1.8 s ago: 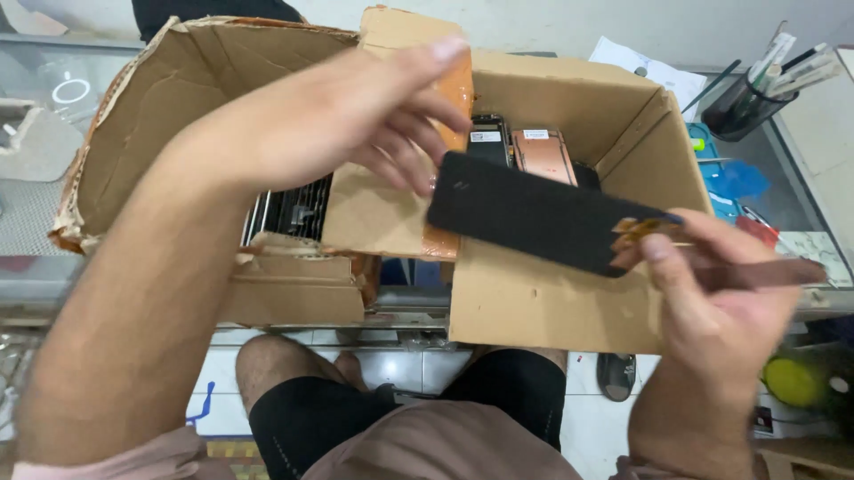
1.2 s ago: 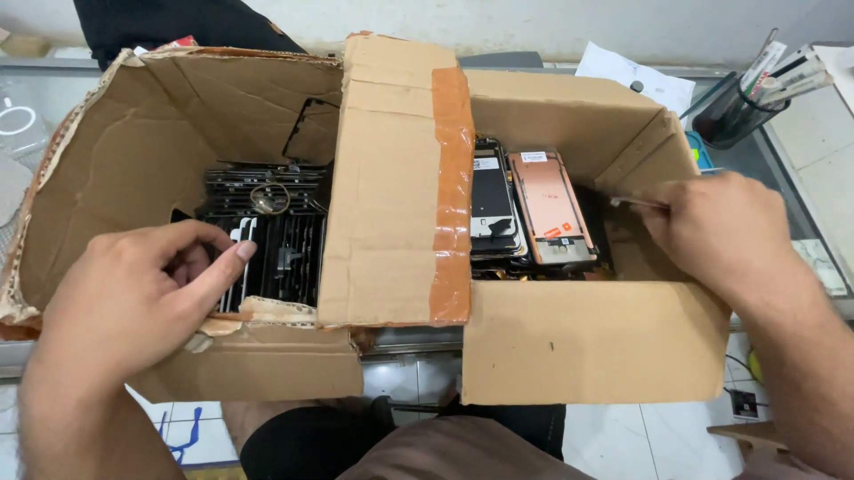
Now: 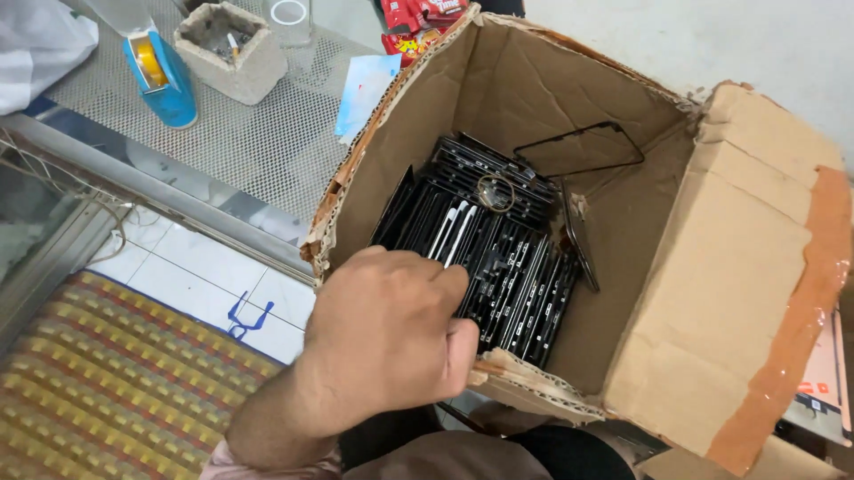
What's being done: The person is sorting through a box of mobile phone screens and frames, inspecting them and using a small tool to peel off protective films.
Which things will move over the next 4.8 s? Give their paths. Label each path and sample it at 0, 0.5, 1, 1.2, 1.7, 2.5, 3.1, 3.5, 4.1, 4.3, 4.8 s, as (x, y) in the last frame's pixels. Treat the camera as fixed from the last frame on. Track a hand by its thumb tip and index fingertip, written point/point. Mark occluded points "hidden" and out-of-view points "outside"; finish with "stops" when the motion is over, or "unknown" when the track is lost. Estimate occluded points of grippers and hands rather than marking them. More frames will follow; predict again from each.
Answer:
silver-backed OG Super phone screen: (578, 240) (578, 240) hidden hidden hidden hidden (686, 194) outside outside outside outside
left hand: (450, 322)/(426, 325) (457, 312)/(435, 317) (582, 232)/(573, 235) (590, 221)/(593, 224) (561, 257)/(544, 230) (617, 232)/(530, 247) (562, 242)/(682, 238) (765, 344)/(841, 383) outside outside outside

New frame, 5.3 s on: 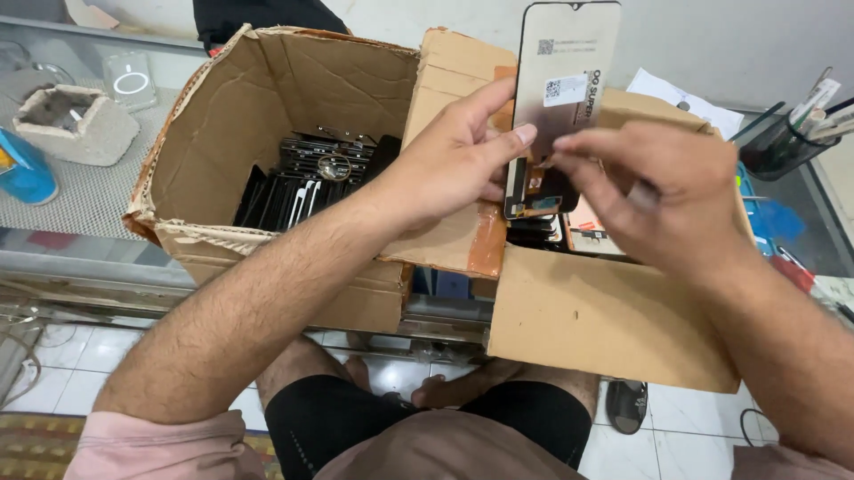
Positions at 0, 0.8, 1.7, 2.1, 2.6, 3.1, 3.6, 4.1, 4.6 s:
thin metal pry tool: (643, 196) (667, 137) (751, 115) (700, 166) (688, 247) (675, 335) (663, 318) (649, 314) (646, 317)
silver-backed OG Super phone screen: (560, 107) (573, 123) (617, 147) (677, 215) hidden hidden hidden hidden hidden
silver-backed phone screen with wide orange cable: (383, 153) (383, 153) (383, 153) (383, 153) (383, 153) (383, 153) (383, 153) (380, 174) (315, 146)
left hand: (532, 131)/(545, 84) (544, 181)/(564, 109) (518, 188)/(497, 61) (322, 184)/(306, 181) (309, 202)/(304, 216) (323, 203)/(299, 208) (382, 186)/(361, 201) (373, 187)/(368, 200) (263, 162)/(283, 173)
right hand: (556, 162)/(559, 149) (570, 120)/(582, 107) (653, 135)/(647, 153) (700, 189)/(720, 212) (685, 205)/(688, 209) (621, 299)/(652, 274) (621, 286)/(654, 268) (611, 278)/(648, 262) (604, 286)/(643, 262)

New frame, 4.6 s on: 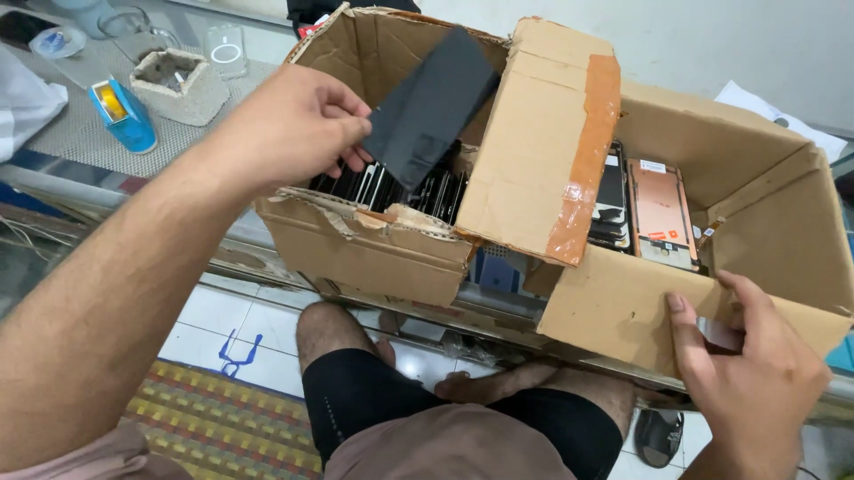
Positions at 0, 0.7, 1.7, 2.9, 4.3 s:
thin metal pry tool: (721, 335) hidden (714, 296) (758, 211) (724, 305)
silver-backed phone screen with wide orange cable: (430, 109) (832, 176) (695, 121) (698, 128) (713, 126)
left hand: (364, 125)/(378, 139) (600, 175)/(615, 174) (644, 161)/(654, 161) (631, 177)/(653, 164) (631, 187)/(612, 192)
right hand: (677, 296)/(725, 277) outside (681, 227)/(684, 207) (672, 199)/(677, 159) (697, 217)/(666, 213)

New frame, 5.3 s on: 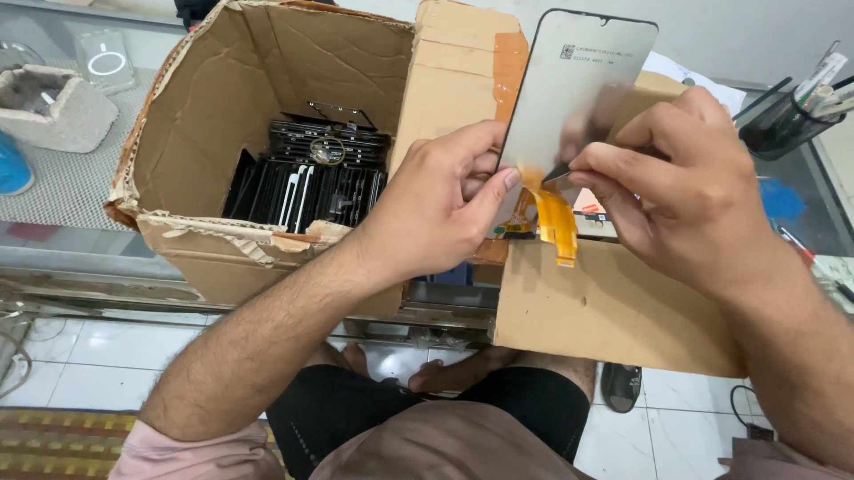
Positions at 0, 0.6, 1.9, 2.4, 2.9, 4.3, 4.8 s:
thin metal pry tool: (558, 172) (546, 169) (538, 175) hidden hidden hidden hidden
silver-backed phone screen with wide orange cable: (576, 123) (568, 120) (571, 120) (563, 114) (703, 165) hidden hidden
left hand: (517, 175)/(539, 160) (514, 169)/(532, 157) (514, 172)/(529, 171) (521, 163)/(540, 131) (432, 177)/(436, 164) (263, 175)/(251, 194) (275, 189)/(247, 202)
right hand: (579, 165)/(584, 158) (560, 163)/(563, 156) (551, 166)/(569, 158) (599, 129)/(584, 143) (713, 136)/(724, 174) unknown

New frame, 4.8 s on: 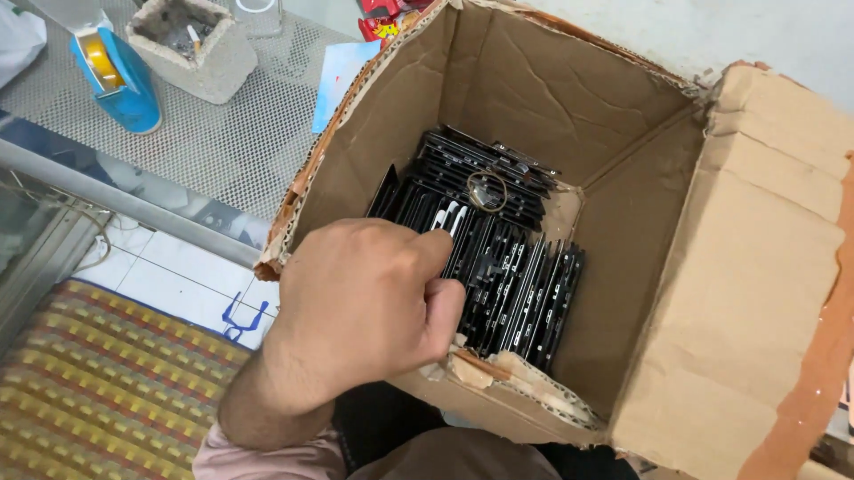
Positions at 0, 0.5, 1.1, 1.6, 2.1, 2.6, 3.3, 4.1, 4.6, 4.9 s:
thin black phone bezel frame: (514, 157) (514, 157) (540, 110) (569, 59) outside outside outside hidden hidden hidden
left hand: (438, 282)/(401, 291) (435, 277)/(407, 283) (505, 188)/(502, 177) (516, 22)/(508, 37) (678, 51)/(671, 119) outside (731, 360)/(696, 307) (700, 358)/(688, 308) (699, 358)/(688, 317) (696, 359)/(683, 312)

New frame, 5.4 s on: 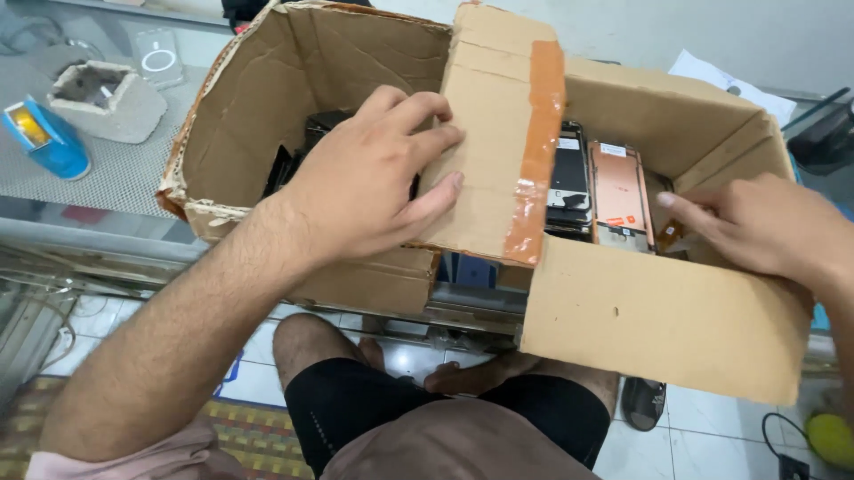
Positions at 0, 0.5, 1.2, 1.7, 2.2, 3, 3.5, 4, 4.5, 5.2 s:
thin metal pry tool: (691, 286) (694, 323) (689, 329) (686, 332) (699, 336) (666, 244) hidden hidden hidden hidden
black notched phone screen: (324, 125) (324, 125) hidden hidden (380, 20) (630, 114) (638, 174) (607, 182) (610, 175) (657, 137)
left hand: (456, 181)/(457, 138) (347, 111)/(345, 95) (383, 143)/(371, 123) (353, 117)/(359, 117) outside (557, 147)/(549, 178) (519, 144)/(549, 124) (566, 188)/(575, 188) (567, 187)/(569, 176) (535, 143)/(523, 62)
right hand: (666, 202)/(679, 232) (720, 272)/(691, 263) (713, 276)/(696, 258) (703, 281)/(693, 257) (715, 274)/(696, 259) (646, 161)/(653, 179) (713, 181)/(700, 166) (683, 187)/(659, 179) (687, 178)/(656, 166) (728, 136)/(736, 138)

